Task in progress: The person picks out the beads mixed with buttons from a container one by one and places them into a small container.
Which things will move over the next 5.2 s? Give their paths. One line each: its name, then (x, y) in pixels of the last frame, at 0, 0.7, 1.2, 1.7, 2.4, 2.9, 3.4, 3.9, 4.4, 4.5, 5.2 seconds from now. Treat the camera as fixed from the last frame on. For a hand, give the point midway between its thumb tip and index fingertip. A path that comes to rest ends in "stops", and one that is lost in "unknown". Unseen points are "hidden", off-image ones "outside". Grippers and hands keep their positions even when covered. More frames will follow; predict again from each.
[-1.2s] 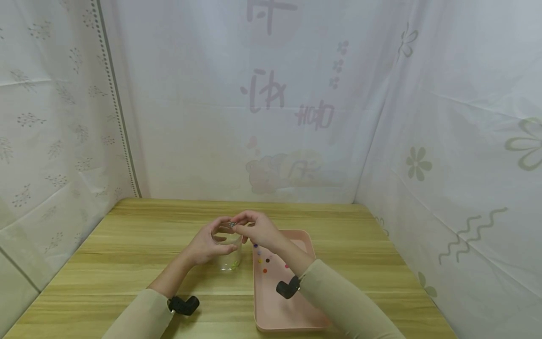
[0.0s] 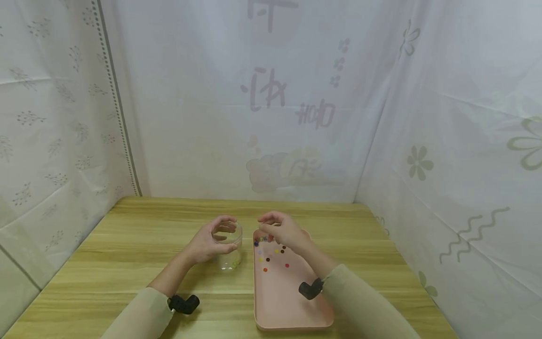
right hand: (268, 225) (281, 229) (279, 229) (268, 231) (268, 246) (268, 249) (267, 251) (267, 251) (267, 248) (268, 246) (271, 239)

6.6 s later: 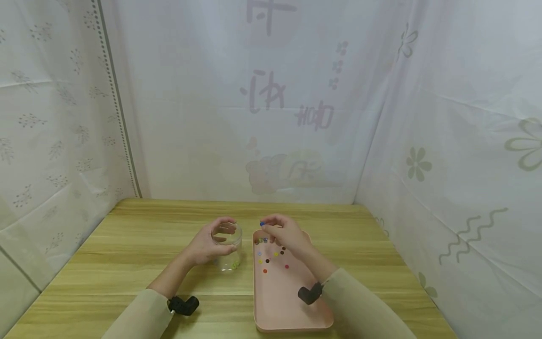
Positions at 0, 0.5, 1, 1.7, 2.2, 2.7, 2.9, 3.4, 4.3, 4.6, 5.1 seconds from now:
dark blue bead: (262, 223) (252, 222) (245, 222) (236, 225) (232, 226) (233, 231) hidden hidden hidden hidden hidden
right hand: (270, 225) (259, 224) (252, 225) (244, 227) (239, 228) (239, 228) (245, 223) (264, 221) (277, 228) (276, 233) (269, 244)

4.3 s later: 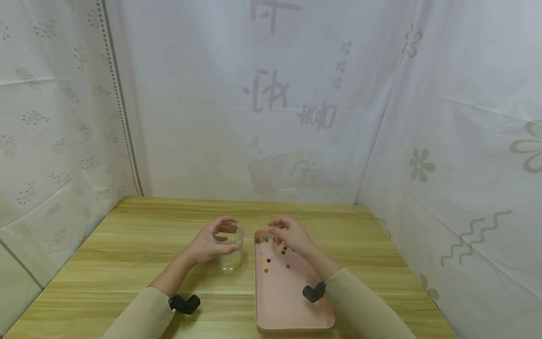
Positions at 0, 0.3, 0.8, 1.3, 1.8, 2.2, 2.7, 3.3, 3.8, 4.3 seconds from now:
right hand: (278, 228) (277, 233) (271, 244) (268, 245) (269, 249) (266, 254) (267, 251) (268, 247) (270, 241) (272, 241)

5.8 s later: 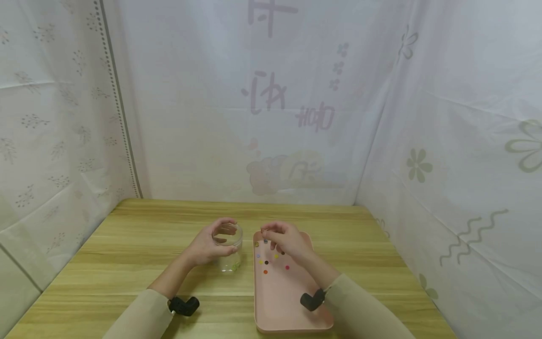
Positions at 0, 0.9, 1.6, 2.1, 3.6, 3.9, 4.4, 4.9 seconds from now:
reddish-brown bead: (263, 232) (258, 227) (249, 222) (242, 220) (233, 227) hidden hidden hidden
right hand: (271, 233) (266, 229) (257, 223) (250, 222) (241, 225) (254, 218) (266, 220) (275, 223)

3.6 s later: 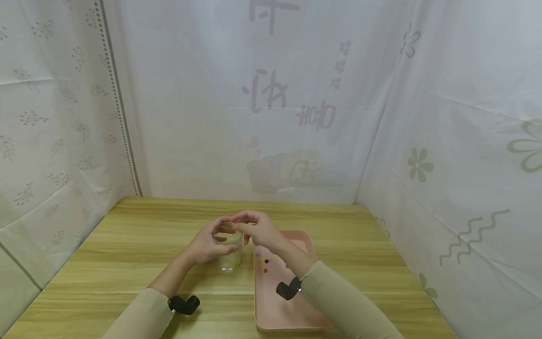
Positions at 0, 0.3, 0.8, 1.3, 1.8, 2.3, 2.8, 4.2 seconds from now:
right hand: (241, 224) (254, 217) (266, 218) (276, 222) (280, 231) (270, 241) (267, 245) (266, 249)

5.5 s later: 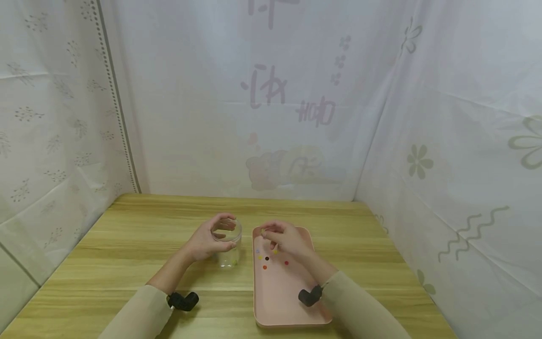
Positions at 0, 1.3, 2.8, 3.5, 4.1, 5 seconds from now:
amber bead: (262, 231) (267, 219) (241, 214) (231, 218) (230, 224) hidden
right hand: (270, 233) (275, 219) (250, 216) (242, 220) (239, 223) (272, 220)

